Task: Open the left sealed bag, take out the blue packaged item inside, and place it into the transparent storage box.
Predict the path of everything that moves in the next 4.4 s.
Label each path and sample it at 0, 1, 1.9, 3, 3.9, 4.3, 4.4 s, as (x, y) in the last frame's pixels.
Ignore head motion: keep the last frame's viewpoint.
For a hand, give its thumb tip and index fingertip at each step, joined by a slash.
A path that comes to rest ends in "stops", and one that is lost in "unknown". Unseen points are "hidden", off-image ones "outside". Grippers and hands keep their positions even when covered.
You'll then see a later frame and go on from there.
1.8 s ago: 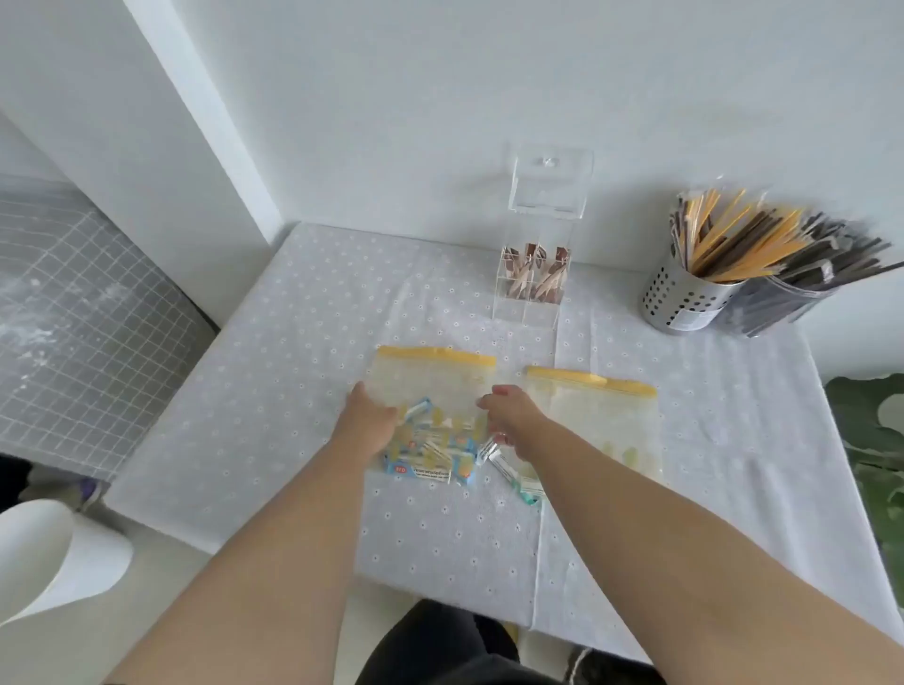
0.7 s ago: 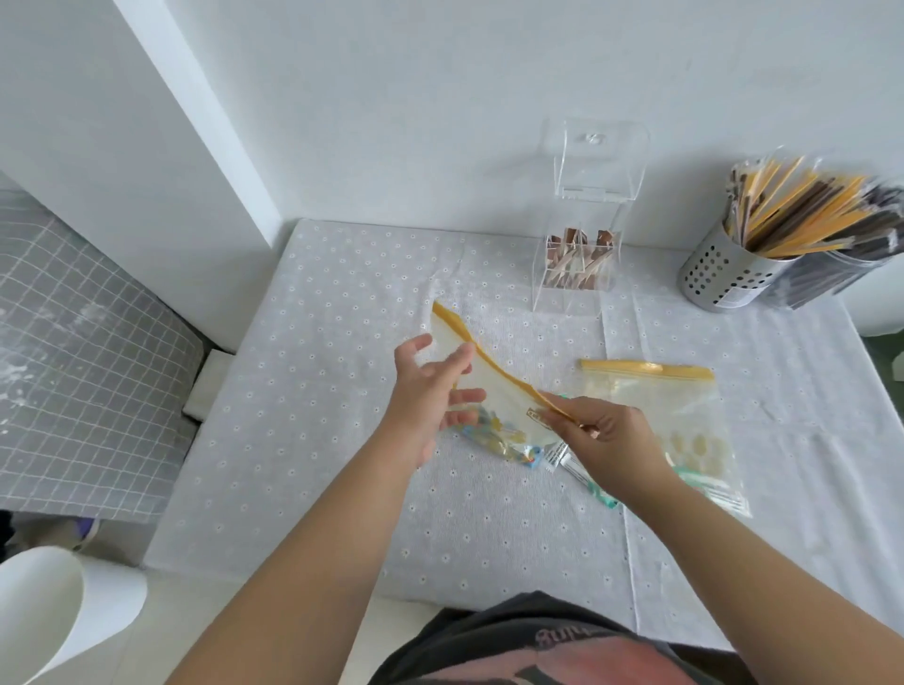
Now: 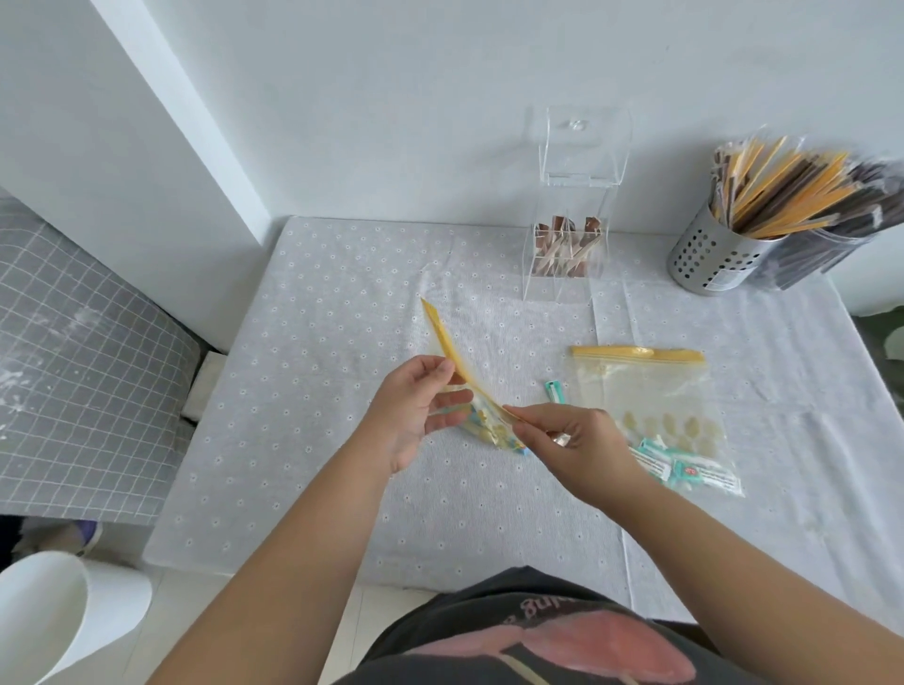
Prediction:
clear zip bag with yellow seal and yellow print: (477, 395) (486, 397) (483, 396) (481, 399) (506, 416) stops
left hand: (454, 364)/(458, 370) (474, 369)/(492, 397) (463, 349)/(489, 369) (416, 396)/(405, 405) (466, 403)/(502, 356) (466, 407)/(505, 364) (466, 410)/(503, 364)
right hand: (519, 427)/(505, 408) (485, 381)/(489, 417) (484, 350)/(463, 378) (544, 389)/(551, 380) (491, 429)/(493, 416) (487, 431)/(490, 419) (480, 435)/(489, 417)

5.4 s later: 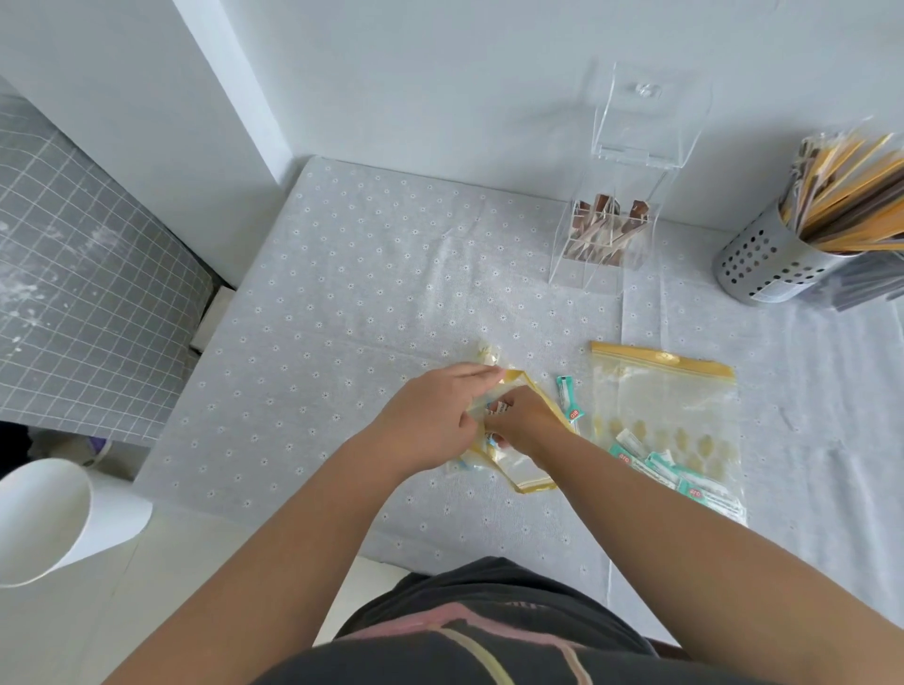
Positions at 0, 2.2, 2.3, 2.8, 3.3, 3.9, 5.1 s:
clear zip bag with yellow seal and yellow print: (511, 424) (516, 422) (514, 423) (506, 411) (516, 400) (515, 405) (494, 424)
blue and white sachet: (496, 410) (570, 271) stops
blue and white sachet: hidden hidden hidden (491, 403) (616, 210) (577, 249) (568, 263)
left hand: (461, 409)/(506, 361) (474, 404)/(513, 360) (478, 401)/(519, 376) (466, 377)/(506, 339) (462, 374)/(500, 336) (464, 383)/(496, 342) (450, 405)/(490, 359)

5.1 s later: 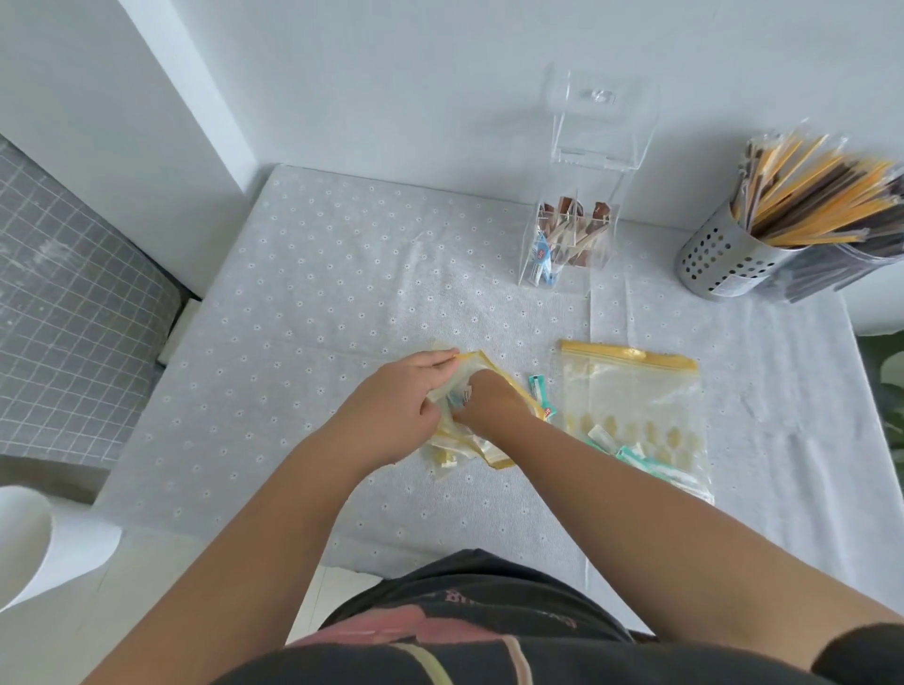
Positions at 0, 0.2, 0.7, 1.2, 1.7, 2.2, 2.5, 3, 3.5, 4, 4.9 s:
clear zip bag with yellow seal and yellow print: (469, 415) (473, 405) (485, 413) (491, 408) (492, 406) (484, 412) (488, 413) (480, 397) (478, 411) (472, 412) (493, 413)
small bunch of blue and white sachets: (460, 397) (461, 399) (481, 411) (523, 364) (572, 202) (550, 237) (553, 252) stops
blue and white sachet: hidden hidden hidden hidden (473, 402) (473, 402) (473, 402) (473, 402) (466, 414) (473, 430) (573, 211)
left hand: (424, 398)/(463, 351) (426, 388)/(462, 342) (433, 386)/(471, 343) (436, 387)/(471, 342) (440, 385)/(476, 343) (439, 389)/(473, 345) (445, 384)/(482, 343) (430, 380)/(471, 337) (422, 398)/(466, 354) (421, 397)/(462, 355) (441, 385)/(483, 347)
right hand: (459, 412)/(468, 411) (466, 414)/(464, 395) (490, 427)/(500, 429) (513, 379)/(515, 364) (583, 205)/(579, 200) (559, 232)/(549, 223) (556, 221)/(544, 217) (486, 405)/(483, 415) (478, 417)/(451, 406) (481, 425)/(483, 435) (583, 195)/(571, 201)

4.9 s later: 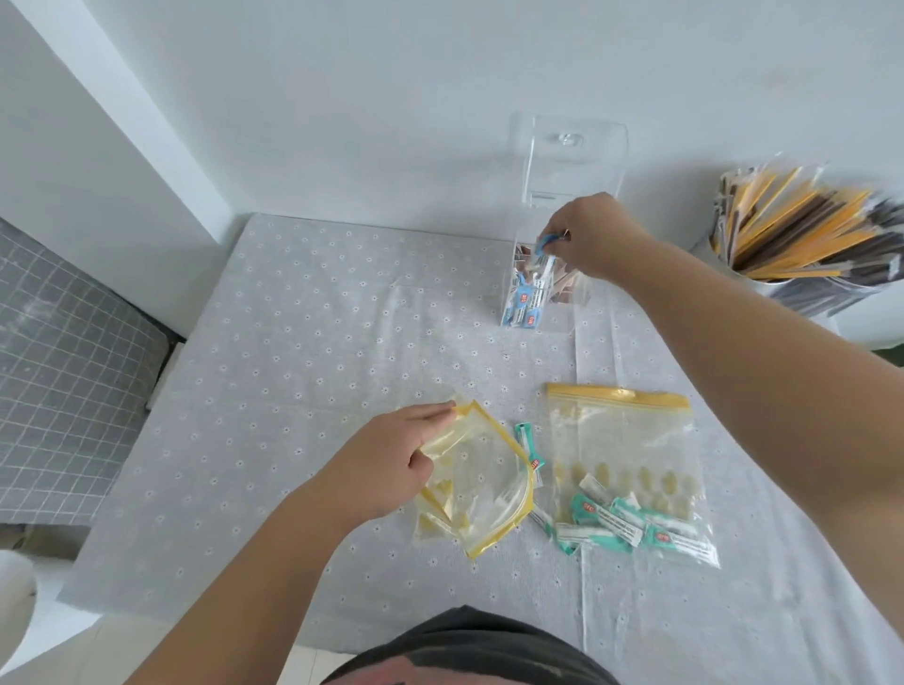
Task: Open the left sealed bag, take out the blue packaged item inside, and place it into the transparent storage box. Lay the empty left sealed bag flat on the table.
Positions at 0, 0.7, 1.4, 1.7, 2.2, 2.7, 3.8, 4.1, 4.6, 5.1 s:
clear zip bag with yellow seal and yellow print: (473, 480) (469, 479) (466, 470) (460, 419) (485, 366) (516, 436) (591, 505) (724, 471) (770, 458) (783, 464)
blue and white sachet: (545, 261) (532, 294) stops
left hand: (417, 452)/(460, 408) (419, 447)/(458, 402) (417, 437)/(453, 391) (425, 401)/(432, 347) (439, 423)/(400, 385) (418, 421)/(441, 407) (481, 454)/(484, 469) (547, 497)/(553, 511) (547, 486)/(550, 490) (567, 443)/(583, 418)
right hand: (556, 242)/(545, 247) (531, 283)/(536, 276) (554, 277)/(545, 266) (467, 511)/(462, 450) (560, 416)/(546, 416) (622, 476)/(597, 471) (660, 516)/(680, 432) (821, 450)/(782, 442) (769, 427)/(795, 396) (753, 454)/(765, 426)

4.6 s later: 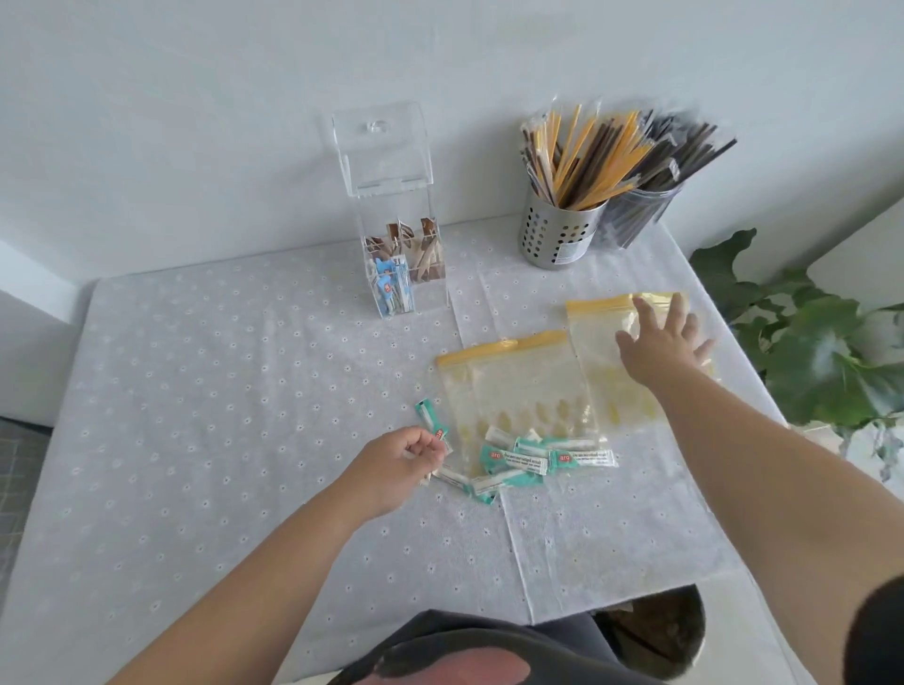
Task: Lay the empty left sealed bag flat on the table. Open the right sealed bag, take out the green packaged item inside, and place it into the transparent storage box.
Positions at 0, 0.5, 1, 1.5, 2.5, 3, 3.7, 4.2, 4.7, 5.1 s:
clear zip bag with yellow seal and green sachets: (520, 407) (520, 407) (538, 401) (428, 418) (338, 500) (341, 491) (344, 490) (327, 497) (334, 492) (318, 508)
left hand: (442, 449)/(447, 452) (460, 405)/(470, 378) (484, 384)/(489, 378) (337, 411)/(337, 401) (363, 492)/(350, 486) (346, 473)/(341, 469) (317, 455)/(334, 478) (305, 449)/(340, 477) (316, 441)/(335, 484) (297, 461)/(338, 488)
right hand: (625, 333)/(639, 301) (621, 361)/(627, 334) (547, 368)/(557, 312) (424, 397)/(438, 408) (324, 463)/(351, 479) (349, 455)/(346, 478) (332, 459)/(358, 497) (323, 455)/(325, 498) (330, 441)/(312, 486) (320, 457)/(298, 489)

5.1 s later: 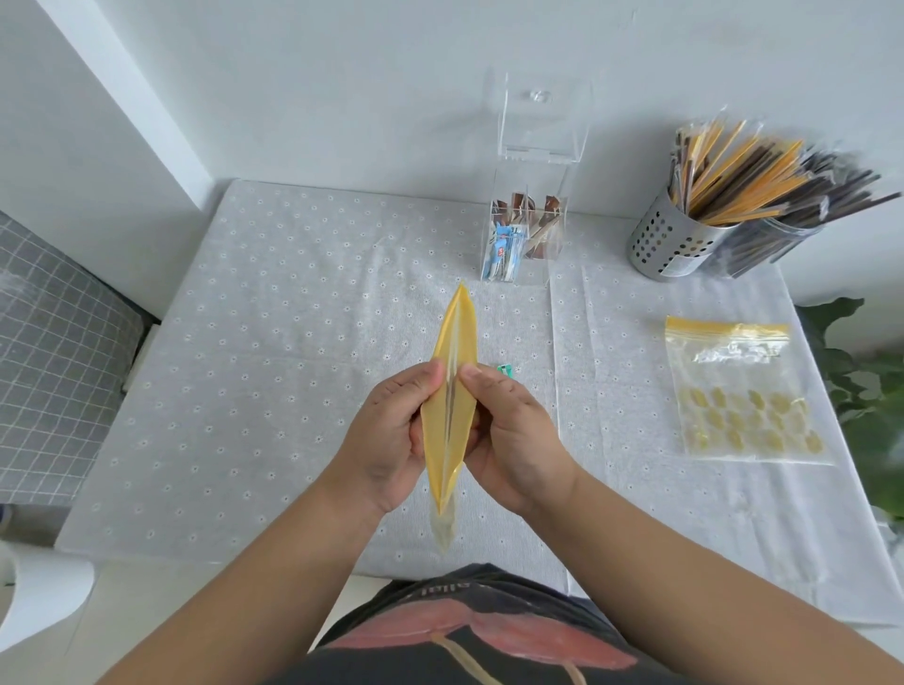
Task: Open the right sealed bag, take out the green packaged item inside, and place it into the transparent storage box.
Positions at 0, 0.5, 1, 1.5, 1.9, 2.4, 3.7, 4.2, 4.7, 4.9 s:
clear zip bag with yellow seal and green sachets: (449, 410) (443, 381) (467, 416) (464, 424) (447, 417) (441, 421) (451, 422) (451, 419) stops
green and white sachets: hidden hidden hidden hidden hidden (438, 424) (564, 209) (534, 240) (530, 251) (529, 249)
left hand: (442, 363)/(483, 393) (376, 348)/(354, 404) (435, 398)/(415, 412) (426, 400)/(410, 409) (404, 392)/(385, 404) (388, 402)/(375, 413) (410, 397)/(395, 407) (417, 394)/(401, 404) stops
right hand: (457, 368)/(426, 392) (518, 362)/(551, 392) (468, 414)/(446, 410) (468, 407)/(444, 409) (457, 407)/(440, 403) (439, 440)/(435, 419) (602, 196)/(603, 198) (543, 227)/(541, 227) (552, 219)/(537, 218) (562, 203)/(545, 205)

